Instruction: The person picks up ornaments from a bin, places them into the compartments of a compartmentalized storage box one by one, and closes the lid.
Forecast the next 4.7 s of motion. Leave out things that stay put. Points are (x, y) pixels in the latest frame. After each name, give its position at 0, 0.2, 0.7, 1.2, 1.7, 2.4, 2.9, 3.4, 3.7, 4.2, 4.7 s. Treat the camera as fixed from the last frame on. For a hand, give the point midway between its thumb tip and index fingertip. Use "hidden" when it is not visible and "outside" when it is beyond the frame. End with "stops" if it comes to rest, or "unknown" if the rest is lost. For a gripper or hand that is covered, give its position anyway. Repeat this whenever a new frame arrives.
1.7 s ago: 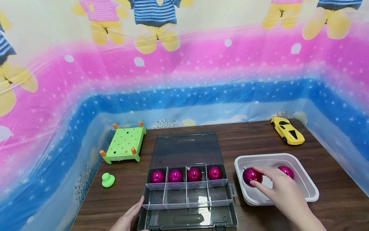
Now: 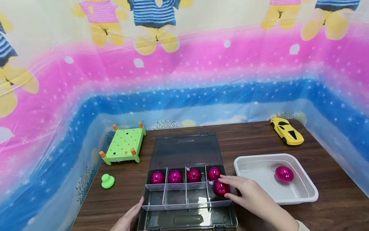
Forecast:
shiny magenta ball ornament: (284, 175) (284, 175) (284, 175) (284, 175) (284, 175) (284, 175) (283, 175) (281, 175) (279, 177) (279, 176) (274, 175)
right hand: (216, 183) (217, 183) (215, 185) (215, 185) (229, 174) (263, 170) (270, 171) (270, 170) (270, 172) (268, 172) (265, 170)

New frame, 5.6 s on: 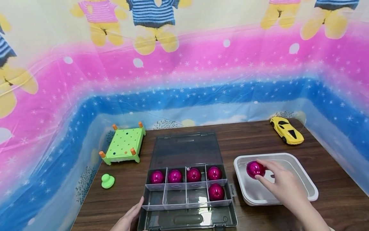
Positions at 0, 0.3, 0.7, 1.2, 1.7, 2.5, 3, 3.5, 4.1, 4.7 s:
shiny magenta ball ornament: (256, 169) (247, 168) (234, 165) (214, 170) (201, 185) (198, 193) stops
white plastic bin: (274, 178) (274, 178) (274, 178) (274, 178) (274, 178) (274, 178) (274, 178) (274, 178) (286, 170) (292, 168)
left hand: (144, 206) (144, 206) (144, 206) (144, 206) (144, 205) (144, 206) (144, 205) (144, 205) (139, 179) (147, 164)
right hand: (248, 166) (240, 165) (229, 161) (209, 167) (196, 181) (193, 187) (194, 186) (203, 179) (213, 160) (215, 156)

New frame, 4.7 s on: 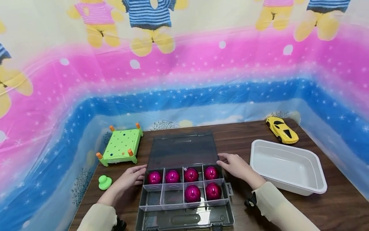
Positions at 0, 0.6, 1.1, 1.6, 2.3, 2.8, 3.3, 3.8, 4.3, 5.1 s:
translucent gray storage box lid: (183, 150) (183, 150) (180, 140) (181, 143) (180, 161) (182, 184) (185, 194) stops
left hand: (144, 165) (144, 164) (144, 159) (146, 160) (144, 164) (139, 171) (148, 201) (151, 204) (152, 208) (155, 218)
right hand: (212, 156) (212, 153) (212, 150) (214, 154) (217, 154) (220, 189) (221, 208) (217, 212) (210, 211) (209, 216)

